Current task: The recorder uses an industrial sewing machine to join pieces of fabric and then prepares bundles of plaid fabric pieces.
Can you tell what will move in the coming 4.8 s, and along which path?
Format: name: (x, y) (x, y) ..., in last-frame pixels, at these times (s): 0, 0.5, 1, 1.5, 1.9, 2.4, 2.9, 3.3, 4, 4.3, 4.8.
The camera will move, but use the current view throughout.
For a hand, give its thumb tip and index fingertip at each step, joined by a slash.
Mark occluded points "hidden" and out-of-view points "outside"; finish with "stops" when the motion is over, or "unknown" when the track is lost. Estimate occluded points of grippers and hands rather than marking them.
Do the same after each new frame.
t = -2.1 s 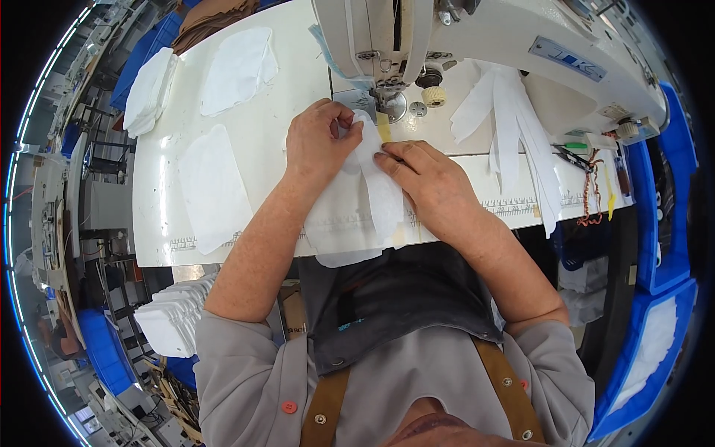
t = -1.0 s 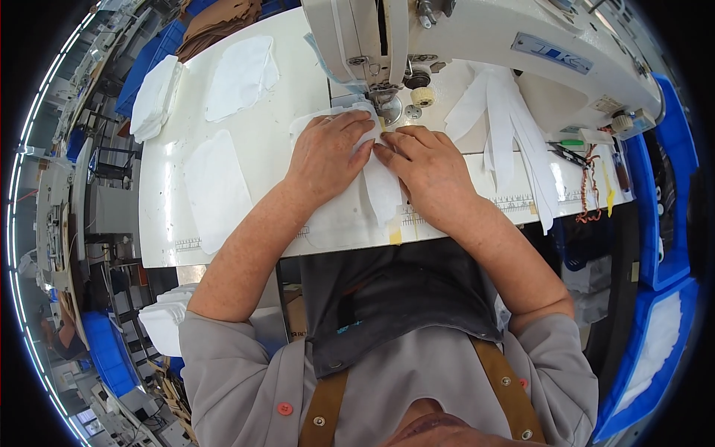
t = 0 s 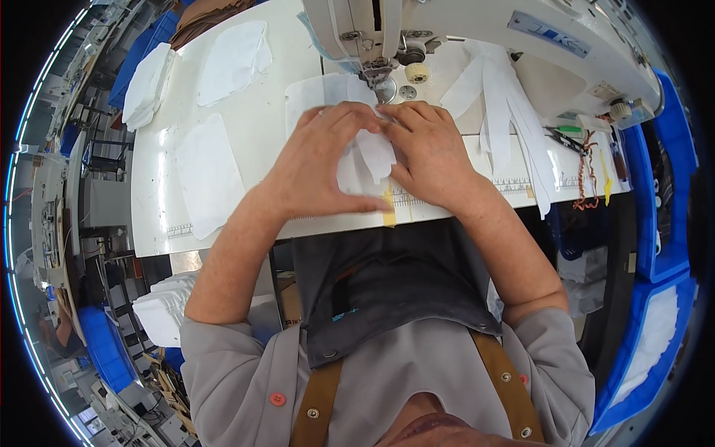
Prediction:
white fabric panel with strip: (341, 140) (335, 128) (335, 127) (334, 127) (335, 126) (331, 99) (326, 70) (336, 74) (243, 44) (238, 58) (238, 58)
left hand: (373, 175)/(372, 135) (353, 180)/(365, 171) (355, 184)/(368, 176) (360, 190)/(372, 180) (364, 163)/(373, 140) (366, 145)/(370, 119) (361, 107)/(362, 93) (332, 49)/(314, 43) (231, 33)/(200, 27) (233, 116)/(222, 111) (243, 179)/(241, 176)
right hand: (394, 156)/(382, 122) (396, 218)/(391, 180) (396, 226)/(390, 189) (400, 220)/(397, 194) (404, 196)/(397, 181) (401, 170)/(392, 156) (389, 138)/(383, 112) (389, 133)/(384, 108) (390, 132)/(385, 105) (389, 136)/(385, 109) (358, 166)/(346, 150)

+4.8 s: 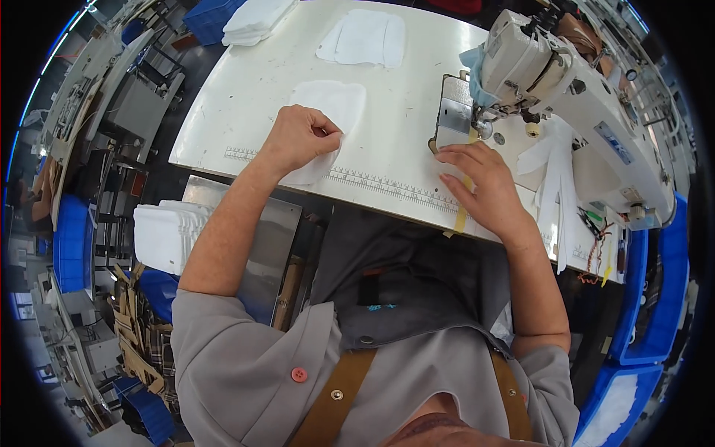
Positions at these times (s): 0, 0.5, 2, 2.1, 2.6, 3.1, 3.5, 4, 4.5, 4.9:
white fabric panel: (326, 123) (428, 161) (468, 189) (468, 189) (443, 170) stops
white fabric strip: hidden hidden (489, 206) (470, 192) (453, 180) stops
left hand: (335, 139)/(331, 136) (421, 179)/(428, 176) (497, 162)/(496, 152) (482, 153)/(478, 144) (463, 127)/(458, 125) (460, 129)/(461, 121) (463, 127)/(464, 124) (461, 129)/(460, 123) (459, 129)/(459, 121) (456, 139)/(463, 132)
right hand: (448, 175)/(447, 158) (479, 178)/(485, 174) (502, 216)/(511, 198) (500, 204)/(508, 180) (472, 191)/(470, 171) (476, 194)/(472, 167) (477, 191)/(474, 166) (476, 195)/(474, 169) stops

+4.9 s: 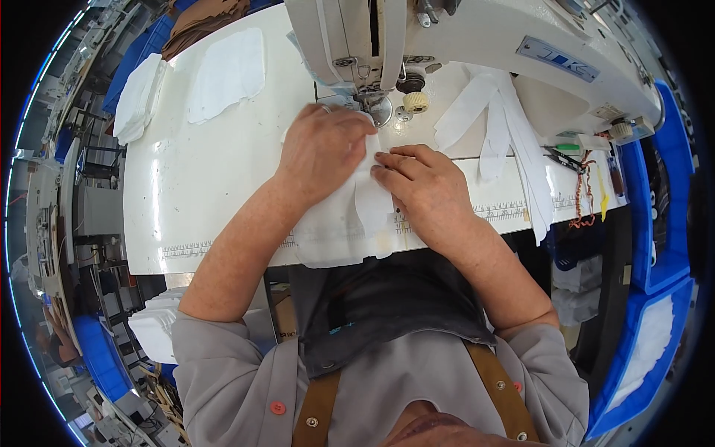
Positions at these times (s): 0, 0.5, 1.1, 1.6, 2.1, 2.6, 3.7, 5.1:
white fabric panel: (337, 201) (332, 190) (330, 191) (333, 181) (324, 153) (331, 154) (327, 151) (319, 90)
white fabric strip: (373, 192) (365, 172) (365, 167) (370, 164) (360, 158) (360, 148) (356, 146) (346, 90)
left hand: (355, 138)/(359, 126) (353, 141)/(362, 122) (354, 137)/(364, 121) (349, 129)/(361, 115) (352, 210)/(370, 172) (355, 201)/(359, 200) (359, 207)/(361, 204) (333, 75)/(321, 60)
right hand: (396, 190)/(384, 170) (387, 172)/(378, 157) (386, 171)/(377, 156) (388, 164)/(376, 146) (383, 176)/(372, 140) (396, 240)/(388, 206) (400, 236)/(393, 207) (382, 152)/(381, 122)

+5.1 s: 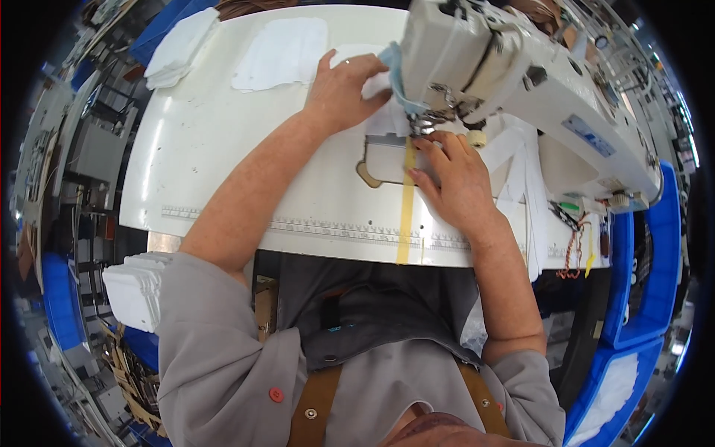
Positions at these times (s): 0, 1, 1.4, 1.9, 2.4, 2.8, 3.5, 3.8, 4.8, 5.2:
white fabric panel: (378, 98) (299, 57) hidden hidden hidden hidden hidden hidden hidden hidden
white fabric strip: (393, 106) (320, 55) hidden hidden hidden hidden hidden hidden hidden hidden
stack of sewn white fabric panels: (279, 55) (294, 58) (321, 142) (574, 320) (619, 377) (611, 369) (623, 381) stops
bunch of white fabric strips: (523, 173) (523, 173) (523, 173) (523, 173) (523, 173) (523, 173) (526, 173) (521, 162) (508, 159) (517, 182)
left hand: (386, 89)/(378, 71) (294, 51)/(258, 50) (320, 137)/(304, 94) (453, 251)/(452, 202) (482, 207)/(483, 178) (482, 216)/(481, 185) (498, 182)/(494, 132) (475, 171)/(484, 139) (479, 173)/(474, 129) (499, 178)/(487, 165)
right hand: (416, 172)/(422, 145) (418, 171)/(422, 143) (415, 190)/(406, 144) (568, 318)/(578, 294) (623, 391)/(628, 400) (608, 370)/(622, 375) (520, 220)/(546, 192) (524, 211)/(538, 186) (519, 182)/(520, 179) (532, 194)/(521, 176)

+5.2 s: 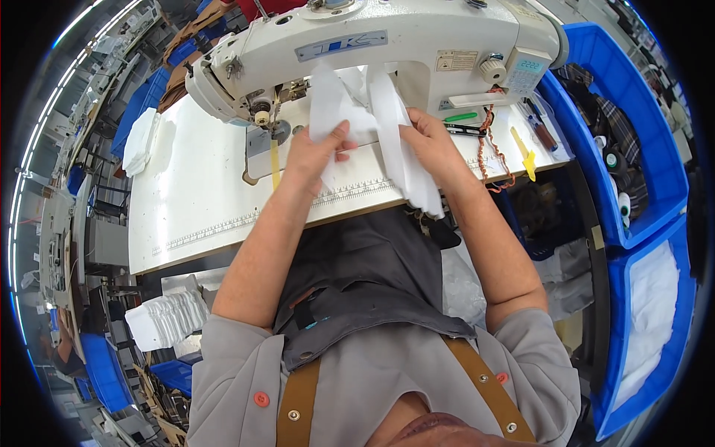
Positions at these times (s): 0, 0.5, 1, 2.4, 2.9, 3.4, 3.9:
bunch of white fabric strips: (374, 125) (447, 171) (483, 266) (481, 334) hidden hidden hidden
left hand: (353, 131)/(349, 128) (425, 191)/(419, 168) (396, 75)/(374, 51) (428, 290)/(442, 276) (446, 322)/(444, 312) (432, 292)/(436, 274) (434, 295)/(443, 279)
right hand: (398, 127)/(385, 119) (440, 151)/(435, 134) (486, 254)/(477, 242) (472, 328)/(473, 319) (458, 298)/(453, 289) (459, 306)/(464, 295) (468, 276)/(476, 259)

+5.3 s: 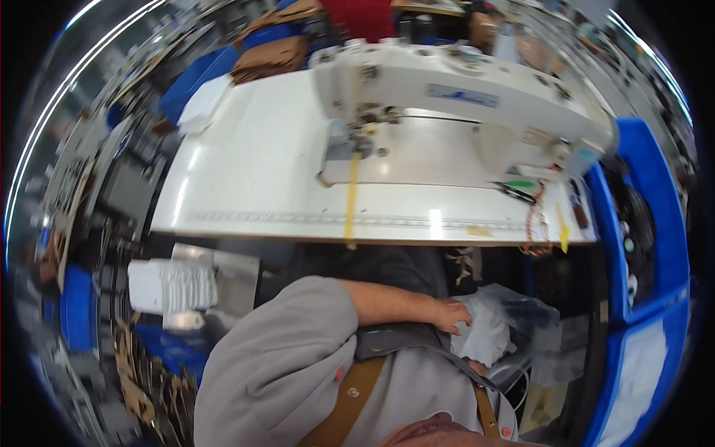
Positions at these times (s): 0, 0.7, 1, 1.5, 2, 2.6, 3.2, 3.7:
blue bin of plaid and tan fabric pieces: (162, 374) (162, 374) (162, 374) (162, 374) (169, 422) (178, 408) (193, 392) (193, 392)
left hand: (455, 336)/(467, 325) (307, 281)/(308, 267) (225, 289)/(227, 285) (260, 385)/(244, 383) (226, 432)/(215, 433) (230, 413)/(224, 417) (141, 408)/(119, 367) (141, 398)/(131, 375)
right hand: (467, 369)/(474, 356) (486, 301)/(489, 290) (398, 282)/(399, 270) (328, 291)/(320, 283) (329, 295)/(322, 290) stops

